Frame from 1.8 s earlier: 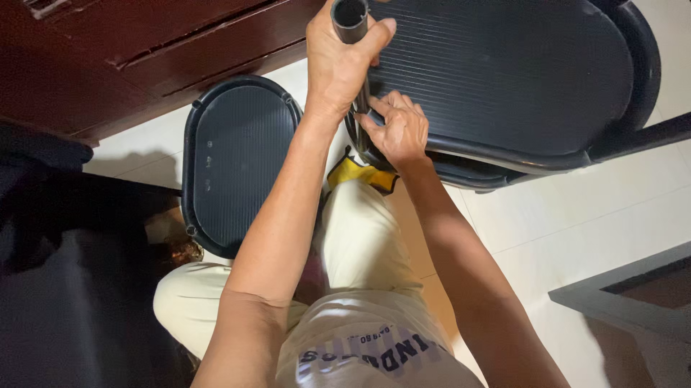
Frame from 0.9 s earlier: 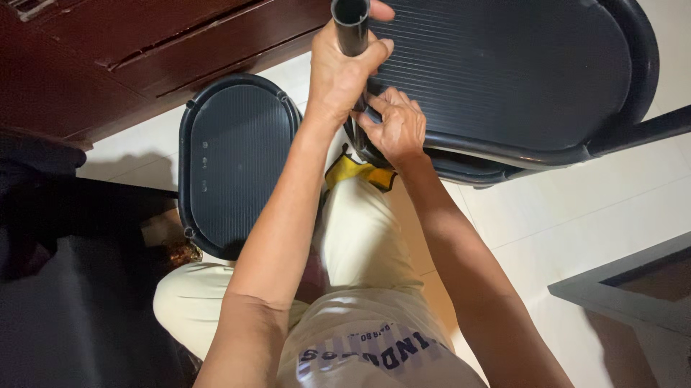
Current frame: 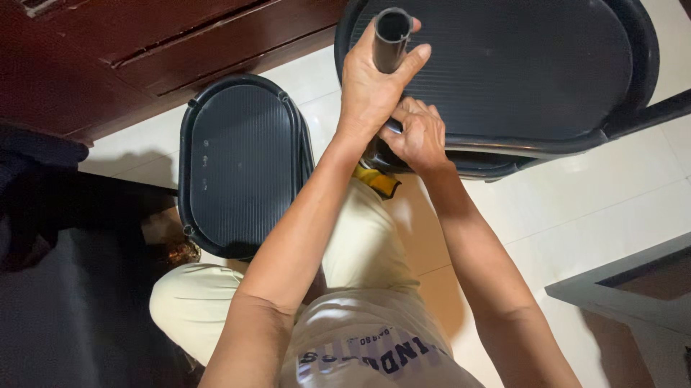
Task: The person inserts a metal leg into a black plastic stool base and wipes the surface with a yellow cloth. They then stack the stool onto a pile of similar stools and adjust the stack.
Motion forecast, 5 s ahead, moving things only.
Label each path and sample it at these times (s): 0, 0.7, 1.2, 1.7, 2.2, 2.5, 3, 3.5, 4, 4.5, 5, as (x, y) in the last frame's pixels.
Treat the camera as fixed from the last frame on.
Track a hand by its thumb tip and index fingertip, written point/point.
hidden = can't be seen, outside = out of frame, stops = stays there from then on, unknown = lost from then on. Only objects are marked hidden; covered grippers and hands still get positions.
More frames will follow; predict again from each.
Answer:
left hand: (428, 52)/(418, 27) (419, 70)/(396, 27) (408, 86)/(412, 57) (427, 36)/(398, 3) (423, 41)/(421, 22) (425, 49)/(422, 29) (431, 43)/outside (432, 38)/(424, 20) (425, 53)/(424, 31) (433, 46)/(424, 9) outside/(416, 15)

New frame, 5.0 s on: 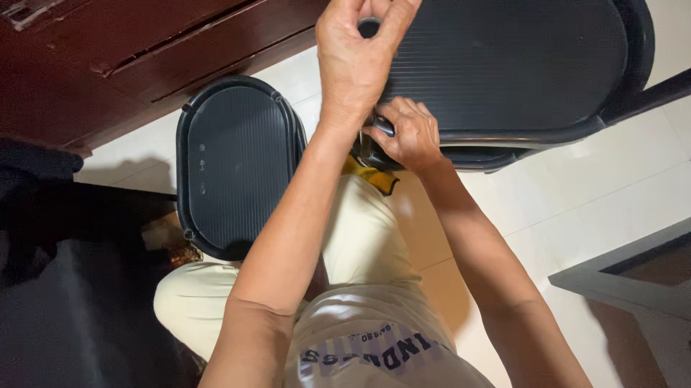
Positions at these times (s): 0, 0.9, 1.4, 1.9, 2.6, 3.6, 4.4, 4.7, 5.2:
left hand: outside/(398, 14) (410, 11)/(402, 31) (412, 44)/(398, 27) (401, 70)/(393, 59) (409, 35)/(400, 22) (418, 36)/(392, 34) (411, 50)/(404, 45) (409, 57)/(397, 43) (410, 45)/(405, 36)

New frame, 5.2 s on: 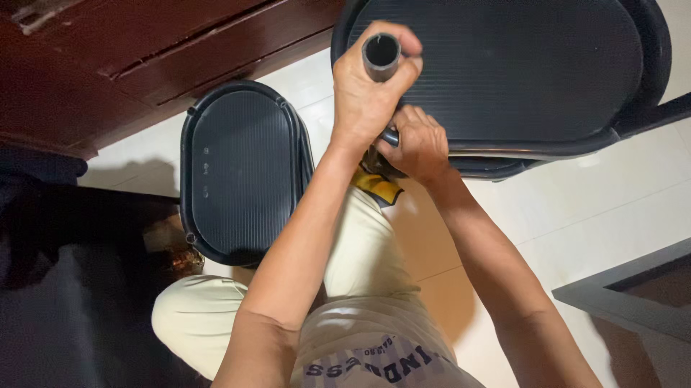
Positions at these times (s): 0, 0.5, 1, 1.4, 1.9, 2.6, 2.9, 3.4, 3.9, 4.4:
black tube leg: (379, 79) (377, 84) (382, 77) (385, 77) (380, 84) (394, 68) (394, 66) (386, 69) stops
left hand: (419, 58)/(414, 49) (411, 91)/(397, 80) (429, 65)/(394, 18) (427, 44)/(420, 38) (419, 77)/(413, 65) (434, 44)/(420, 35) (433, 67)/(424, 60) (421, 86)/(411, 76) (447, 22)/(412, 15) (433, 36)/(430, 33)
right hand: (378, 141)/(391, 124) (371, 141)/(388, 120) (382, 137)/(398, 124) (381, 131)/(395, 116) (377, 135)/(394, 122) (385, 124)/(396, 115) (383, 130)/(399, 119) (377, 129)/(395, 106) (385, 128)/(397, 115) (376, 130)/(395, 120)

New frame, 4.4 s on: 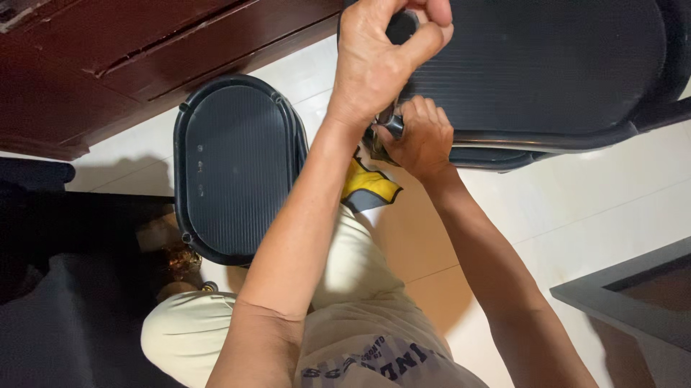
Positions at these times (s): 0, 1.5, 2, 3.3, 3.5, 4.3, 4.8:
left hand: (441, 29)/(439, 25) (425, 88)/(422, 68) (450, 9)/(422, 17) (438, 19)/(408, 6) outside/(433, 22) (447, 1)/(435, 35) (453, 22)/(417, 6)
right hand: (376, 128)/(396, 117) (376, 125)/(397, 101) (381, 120)/(401, 111) (382, 124)/(403, 112) (389, 121)/(402, 108) (378, 127)/(398, 114) (381, 122)/(402, 108)

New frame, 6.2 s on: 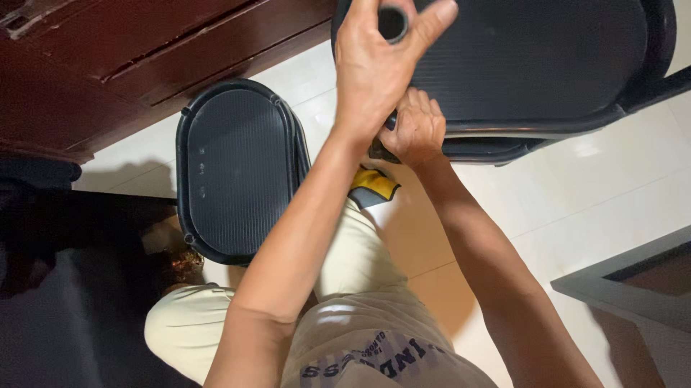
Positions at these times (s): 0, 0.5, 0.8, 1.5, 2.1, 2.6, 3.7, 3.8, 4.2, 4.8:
left hand: (446, 15)/(411, 17) (431, 20)/(430, 9) (440, 8)/(422, 13) (416, 65)/(412, 57) (431, 40)/(403, 20) (424, 41)/(414, 36) (437, 28)/(407, 16) (424, 35)/(417, 24) (417, 66)/(411, 56) (416, 64)/(412, 55)

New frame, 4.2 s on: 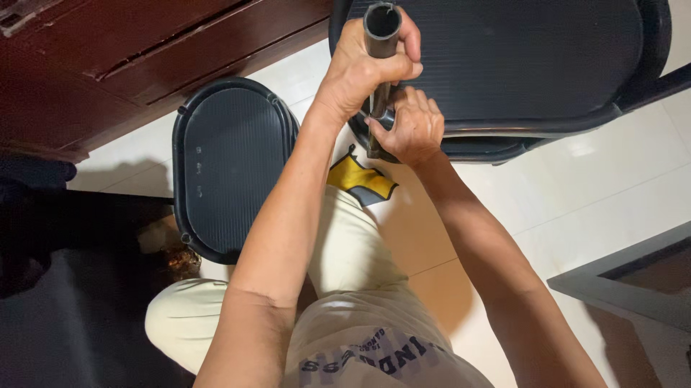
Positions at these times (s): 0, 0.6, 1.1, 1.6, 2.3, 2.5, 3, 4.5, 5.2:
black tube leg: (380, 57) (381, 63) (381, 62) (379, 61) (382, 59) (384, 60) (388, 55) (401, 41) (393, 61)
left hand: (414, 68)/(408, 58) (413, 65)/(409, 57) (409, 82)/(407, 76) (419, 59)/(387, 18) (419, 60)/(411, 55) (419, 65)/(412, 57) (425, 52)/(416, 42) (464, 1)/outside (425, 74)/(418, 68)
right hand: (369, 121)/(389, 104) (375, 120)/(392, 99) (372, 121)/(387, 100) (376, 122)/(394, 100) (372, 124)/(391, 99) (374, 125)/(391, 100) (387, 111)/(400, 93) (380, 61)/(393, 39) (385, 126)/(397, 106)

